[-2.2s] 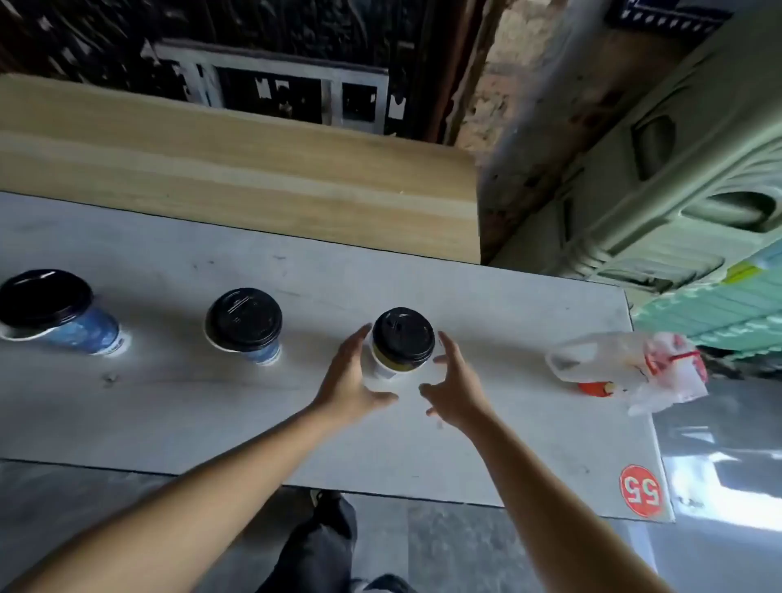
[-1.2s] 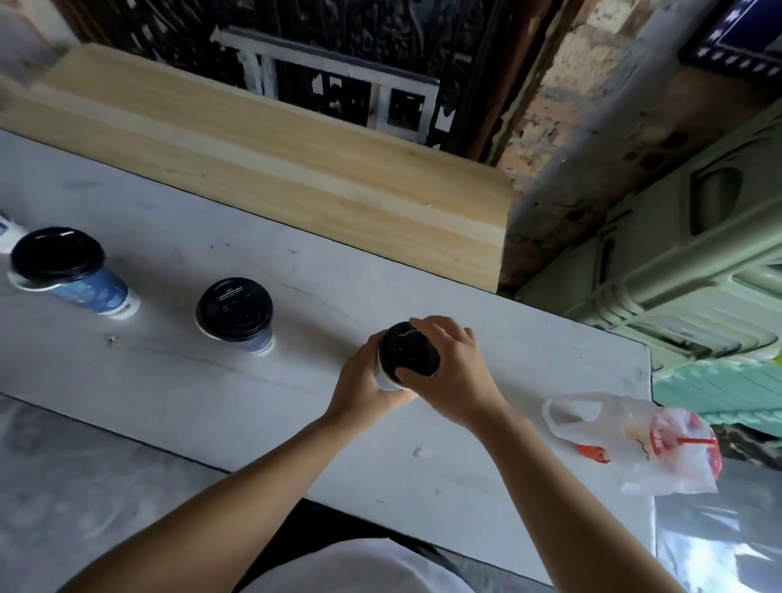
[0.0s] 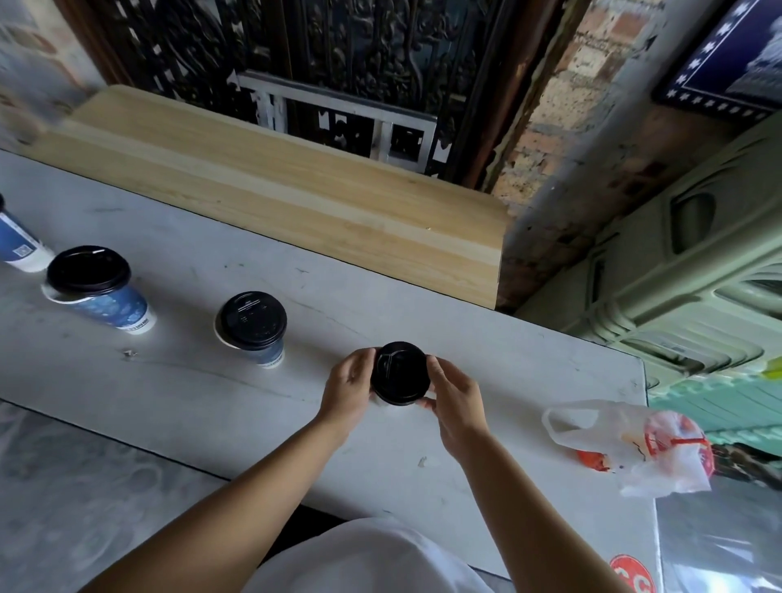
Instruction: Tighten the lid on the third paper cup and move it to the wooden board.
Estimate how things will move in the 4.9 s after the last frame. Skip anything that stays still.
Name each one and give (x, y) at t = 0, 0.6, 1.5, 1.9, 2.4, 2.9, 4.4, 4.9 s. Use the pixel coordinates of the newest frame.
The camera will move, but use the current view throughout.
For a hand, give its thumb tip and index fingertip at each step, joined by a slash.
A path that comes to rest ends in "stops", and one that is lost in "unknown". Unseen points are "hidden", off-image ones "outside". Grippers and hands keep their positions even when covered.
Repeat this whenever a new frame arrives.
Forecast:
blue paper cup with black lid: (398, 374) (401, 370) (413, 387) (406, 383) (406, 383) (406, 391) (411, 381) (410, 378)
left hand: (371, 352)/(387, 354) (376, 345)/(390, 353) (381, 355)/(387, 375) (379, 353)/(391, 364) (370, 362)/(389, 370) (379, 358)/(385, 367) (385, 348)/(405, 353) (393, 342)/(401, 359)
right hand: (429, 361)/(414, 361) (432, 360)/(415, 359) (448, 375)/(418, 381) (446, 377)/(421, 372) (441, 387)/(417, 383) (446, 382)/(414, 388) (449, 372)/(426, 364) (451, 370)/(419, 364)

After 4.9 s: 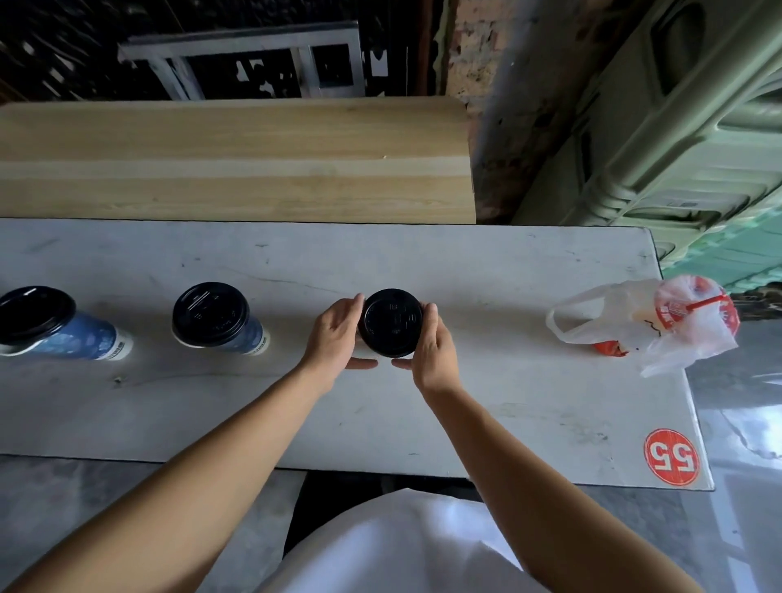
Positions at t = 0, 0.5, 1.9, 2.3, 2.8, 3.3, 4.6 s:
blue paper cup with black lid: (391, 324) (389, 314) (370, 293) (367, 206) (372, 89) (367, 96) (375, 112)
left hand: (362, 292)/(376, 307) (356, 289)/(376, 294) (333, 271)/(355, 275) (348, 310)/(322, 291) (363, 313)/(323, 297) stops
right hand: (432, 303)/(399, 307) (427, 279)/(393, 296) (366, 304)/(366, 269) (363, 230)/(358, 194) (375, 89)/(359, 89) (361, 107)/(344, 100) (374, 114)/(361, 112)

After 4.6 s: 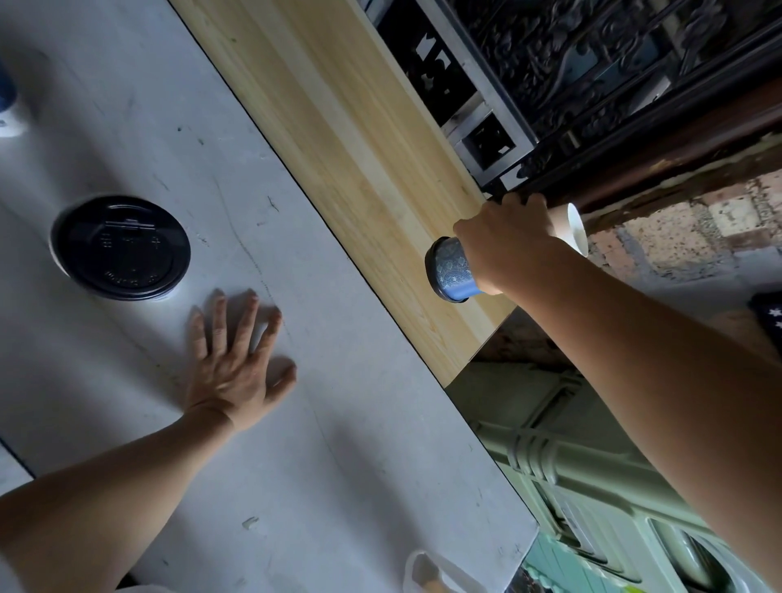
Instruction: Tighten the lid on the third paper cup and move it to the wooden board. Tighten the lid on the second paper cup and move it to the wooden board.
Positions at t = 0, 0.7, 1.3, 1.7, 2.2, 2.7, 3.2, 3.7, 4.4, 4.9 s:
blue paper cup with black lid: (491, 257) (461, 235) (443, 280) (435, 294) stops
blue paper cup with black lid: (122, 248) (122, 248) (122, 248) (122, 248) (122, 248) (122, 248) (122, 248) (125, 245) (128, 286) (137, 292)
left hand: (288, 367)/(271, 312) (287, 366)/(269, 314) (286, 368)/(270, 312) (286, 365)/(267, 313) (284, 368)/(270, 311) (199, 399)/(232, 365) (54, 280)/(70, 253) (109, 305)/(168, 226) (118, 353)/(168, 266) (110, 333)/(179, 271)
right hand: (491, 260)/(482, 239) (439, 258)/(462, 208) (410, 300)/(452, 279) (402, 308)/(446, 289) (395, 349)/(425, 340) (251, 434)/(298, 402) (165, 350)/(208, 340) (91, 272)/(177, 208) (94, 323)/(183, 255) (107, 330)/(179, 255)

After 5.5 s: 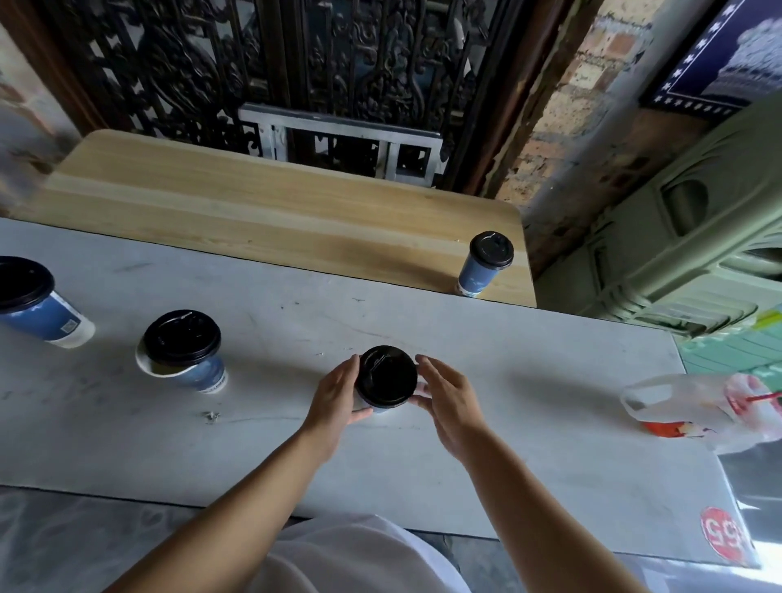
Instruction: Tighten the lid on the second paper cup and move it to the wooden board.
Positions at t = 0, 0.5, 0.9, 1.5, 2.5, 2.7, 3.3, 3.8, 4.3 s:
left hand: (359, 355)/(377, 357) (359, 353)/(380, 359) (360, 354)/(372, 364) (362, 362)/(366, 379) (358, 368)/(375, 361) (365, 375)/(376, 368) (364, 360)/(370, 354) (368, 357)/(389, 348) (340, 359)/(371, 370)
right hand: (413, 363)/(403, 365) (418, 366)/(399, 366) (417, 366)/(398, 364) (426, 366)/(403, 362) (426, 368)/(401, 373) (426, 379)/(407, 370) (426, 365)/(406, 367) (423, 365)/(404, 362) (397, 431)/(386, 373)

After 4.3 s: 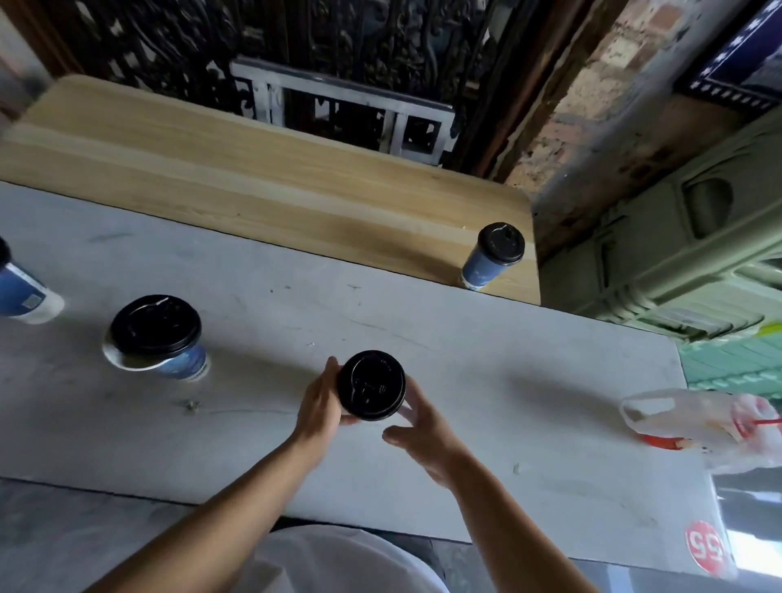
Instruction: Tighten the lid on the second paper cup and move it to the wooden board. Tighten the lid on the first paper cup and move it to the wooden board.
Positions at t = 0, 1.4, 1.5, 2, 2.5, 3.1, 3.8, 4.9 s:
blue paper cup with black lid: (371, 386) (410, 246) (412, 236) (422, 236) (413, 233) (395, 240) (384, 227) (385, 231)
left hand: (332, 357)/(364, 370) (331, 372)/(301, 346) (331, 371)/(301, 345) (328, 373)/(301, 347) (331, 373)/(301, 346) (331, 372)/(301, 345) (332, 375)/(303, 347) (319, 389)/(303, 354)
right hand: (389, 437)/(380, 373) (419, 253)/(393, 236) (415, 240)/(392, 229) (421, 237)/(401, 228) (414, 231)/(393, 223) (393, 266)/(390, 232) (363, 250)/(387, 233) (388, 392)/(387, 373)

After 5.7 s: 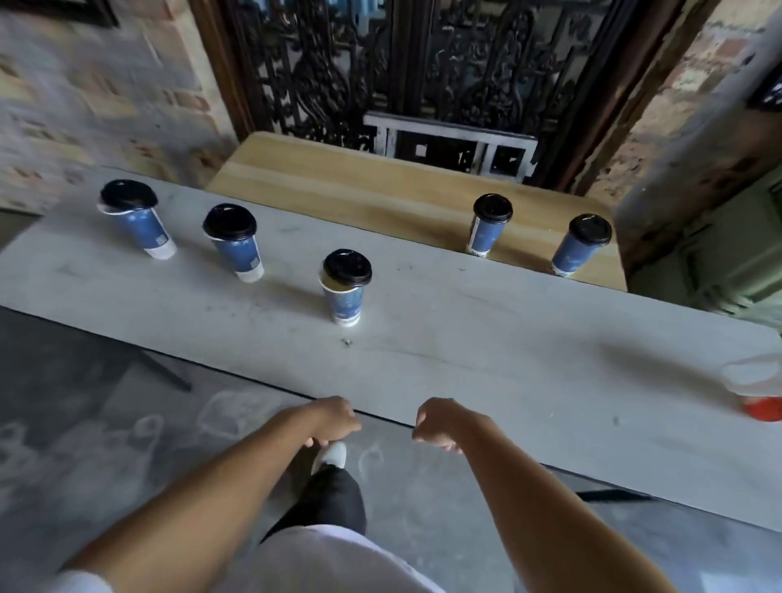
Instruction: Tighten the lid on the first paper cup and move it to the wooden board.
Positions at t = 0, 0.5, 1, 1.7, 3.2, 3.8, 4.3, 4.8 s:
left hand: (357, 425)/(349, 430) (333, 324)/(317, 286) (348, 306)/(342, 269) (331, 304)/(342, 279) (320, 264)/(335, 266) (322, 263)/(329, 280) (323, 264)/(339, 265) (313, 266)/(326, 275)
right hand: (419, 434)/(422, 433) (357, 262)/(365, 238) (333, 282)/(348, 263) (334, 289)/(341, 265) (367, 275)/(351, 279) (369, 275)/(355, 276) (368, 275)/(357, 270) (362, 275)/(357, 273)

